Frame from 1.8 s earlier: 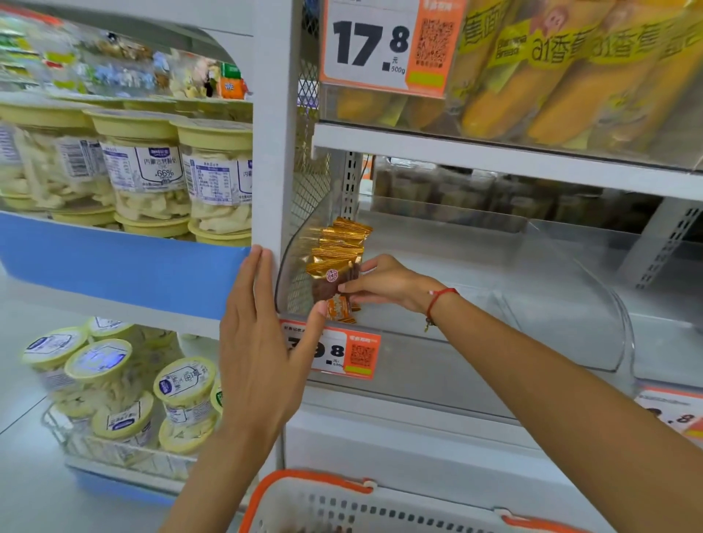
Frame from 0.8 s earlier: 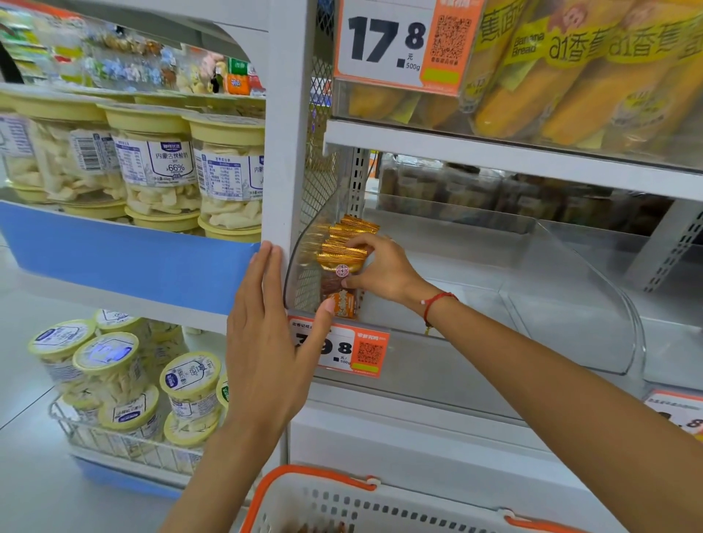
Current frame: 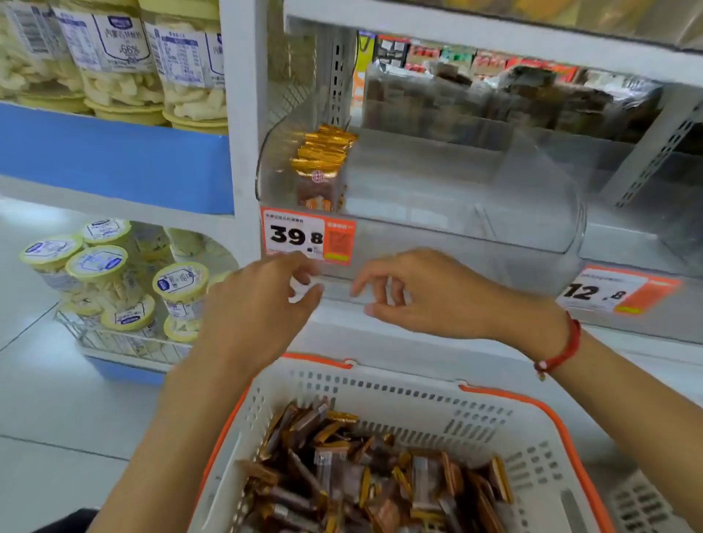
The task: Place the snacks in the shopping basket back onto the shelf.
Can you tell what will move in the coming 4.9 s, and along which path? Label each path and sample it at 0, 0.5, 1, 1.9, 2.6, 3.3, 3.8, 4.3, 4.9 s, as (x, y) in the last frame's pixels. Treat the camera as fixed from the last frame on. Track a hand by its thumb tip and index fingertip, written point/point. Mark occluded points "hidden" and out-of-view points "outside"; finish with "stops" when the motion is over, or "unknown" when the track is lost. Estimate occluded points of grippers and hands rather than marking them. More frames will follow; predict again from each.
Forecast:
stack of brown and gold snack packets: hidden hidden (370, 447) (341, 455) (372, 468) (292, 409) (286, 423) (331, 446) (368, 451)
left hand: (321, 275)/(318, 267) (287, 513)/(296, 479) (381, 427)/(357, 432) (346, 455)/(361, 440) (402, 447)/(385, 452) (286, 378)/(295, 373) (275, 394)/(285, 391) (321, 415)/(314, 420) (356, 417)/(374, 425)
right hand: (364, 306)/(351, 294) (333, 478)/(354, 445) (377, 461)/(377, 437) (413, 503)/(409, 488) (439, 477)/(429, 455) (310, 499)/(316, 451) (375, 503)/(381, 473) (425, 439)/(410, 437) (391, 449)/(393, 415)

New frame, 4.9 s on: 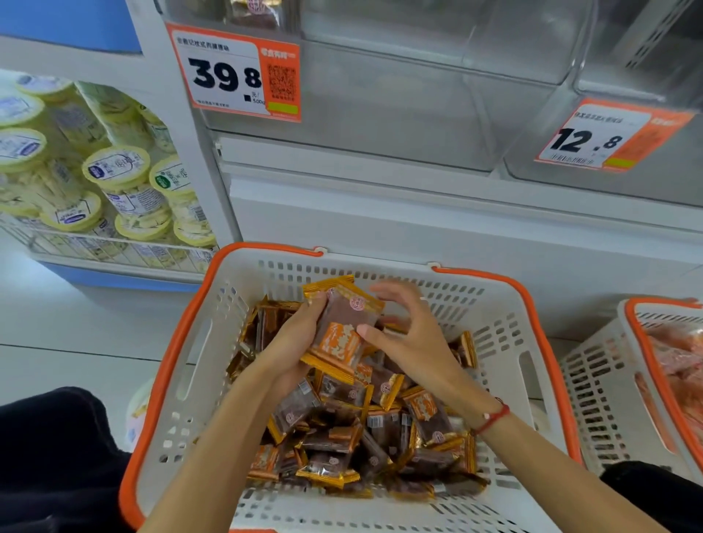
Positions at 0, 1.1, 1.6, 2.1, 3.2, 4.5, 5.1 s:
stack of brown and gold snack packets: (341, 327) outside (252, 15) (245, 32) (243, 14) stops
stack of brown and gold snack packets: hidden hidden hidden hidden hidden (351, 303) (340, 318)
left hand: (326, 296)/(345, 304) outside (260, 49)/outside (260, 47)/outside (298, 359)/(303, 330) (357, 293)/(367, 304) (334, 300)/(338, 304)
right hand: (358, 319)/(360, 289) outside (250, 35)/(251, 8) (262, 49)/outside (343, 384)/(353, 388) (353, 331)/(365, 294) (362, 328)/(361, 299)

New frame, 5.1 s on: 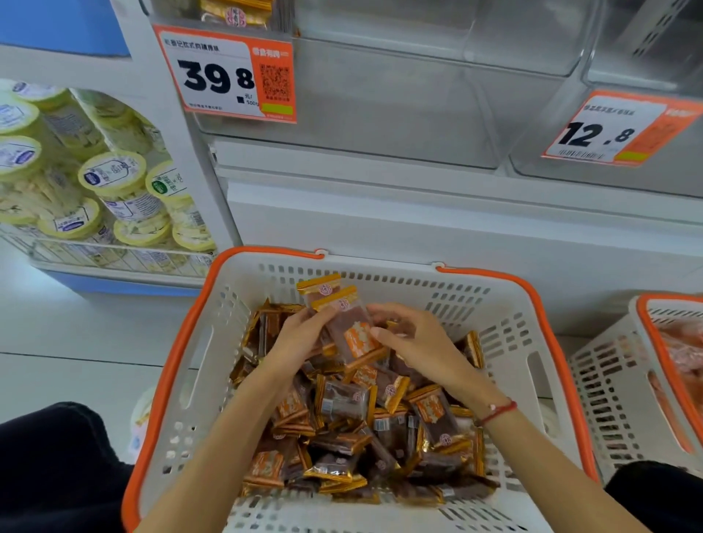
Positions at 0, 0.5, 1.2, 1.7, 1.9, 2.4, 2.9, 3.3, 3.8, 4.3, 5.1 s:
stack of brown and gold snack packets: (343, 322) (288, 306) (308, 317) (327, 299) (332, 290) (331, 254) (342, 137) outside (223, 17) (220, 23) (222, 11)
left hand: (337, 304)/(341, 307) (290, 292)/(291, 294) (307, 306)/(308, 307) (338, 278)/(333, 272) (331, 270)/(329, 262) (321, 226)/(332, 231) (327, 144)/(346, 92) outside (235, 50)/outside (238, 50)/outside (293, 297)/(299, 283)
right hand: (365, 332)/(364, 302) (358, 417)/(339, 374) (396, 303)/(403, 285) (350, 307)/(349, 292) (346, 306)/(365, 294) (389, 275)/(371, 241) (330, 84)/outside outside (214, 42)/outside (220, 36)/outside (375, 330)/(362, 328)

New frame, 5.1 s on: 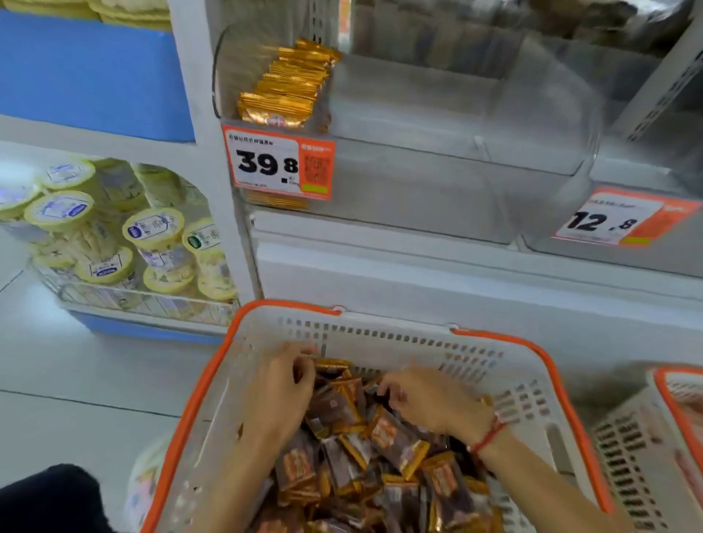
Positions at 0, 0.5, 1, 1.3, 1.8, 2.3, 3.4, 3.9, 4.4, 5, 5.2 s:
stack of brown and gold snack packets: hidden hidden (296, 362) (289, 361) (327, 389) (372, 408) (308, 381) (306, 361) (363, 315) (394, 82) (386, 71)
left hand: (310, 354)/(317, 340) (317, 414)/(312, 400) (296, 358)/(294, 346) (277, 346)/(290, 354) (327, 367)/(328, 364) (367, 388)/(385, 395) (300, 358)/(314, 367) (293, 340)/(298, 339) (341, 288)/(374, 292) (269, 29)/outside (273, 93)/(196, 21)
right hand: (390, 391)/(376, 388) (371, 442)/(385, 391) (318, 408)/(330, 353) (356, 428)/(364, 393) (402, 386)/(406, 344) (383, 407)/(383, 361) (366, 426)/(356, 398) (377, 413)/(402, 383) (372, 321)/(369, 294) (380, 76)/(395, 53) (373, 66)/(388, 46)

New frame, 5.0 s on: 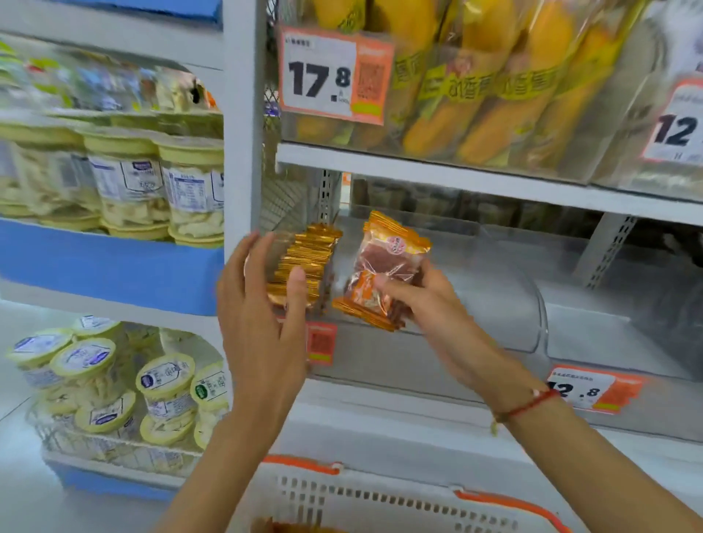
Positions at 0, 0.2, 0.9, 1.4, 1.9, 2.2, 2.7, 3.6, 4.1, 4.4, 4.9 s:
stack of brown and gold snack packets: (382, 270) (377, 251) (359, 262) (353, 262) (354, 261) (349, 264) stops
left hand: (295, 270)/(270, 234) (291, 289)/(241, 244) (290, 292)/(245, 246) (290, 292)/(244, 248) (289, 293)/(245, 247) (291, 288)/(245, 245) (333, 456)/(338, 443) outside outside outside outside
right hand: (371, 281)/(382, 260) (366, 255)/(377, 240) (351, 268)/(363, 259) (356, 261)/(362, 256) (354, 255)/(380, 237) (362, 268)/(371, 248) (430, 451)/(411, 437) outside outside outside outside

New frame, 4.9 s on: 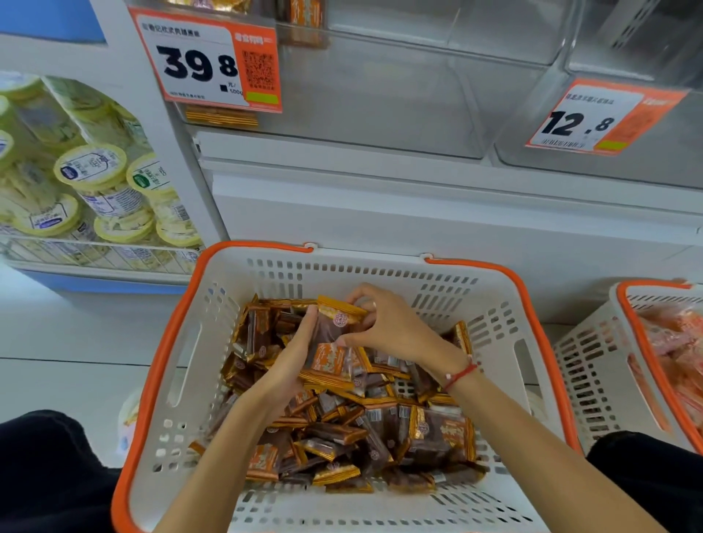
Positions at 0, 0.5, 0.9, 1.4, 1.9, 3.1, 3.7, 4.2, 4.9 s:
stack of brown and gold snack packets: (333, 344) (340, 336) (326, 325) (276, 331) (296, 309) outside outside (305, 7) outside
left hand: (322, 300)/(347, 315) (313, 350)/(318, 323) (296, 294)/(316, 302) (271, 316)/(271, 316) (282, 292)/(277, 286) outside outside outside outside
right hand: (335, 339)/(342, 308) (351, 322)/(340, 298) (329, 313)/(331, 290) (349, 384)/(350, 352) (369, 302)/(369, 285) outside (299, 11)/(311, 14) (304, 0)/outside outside

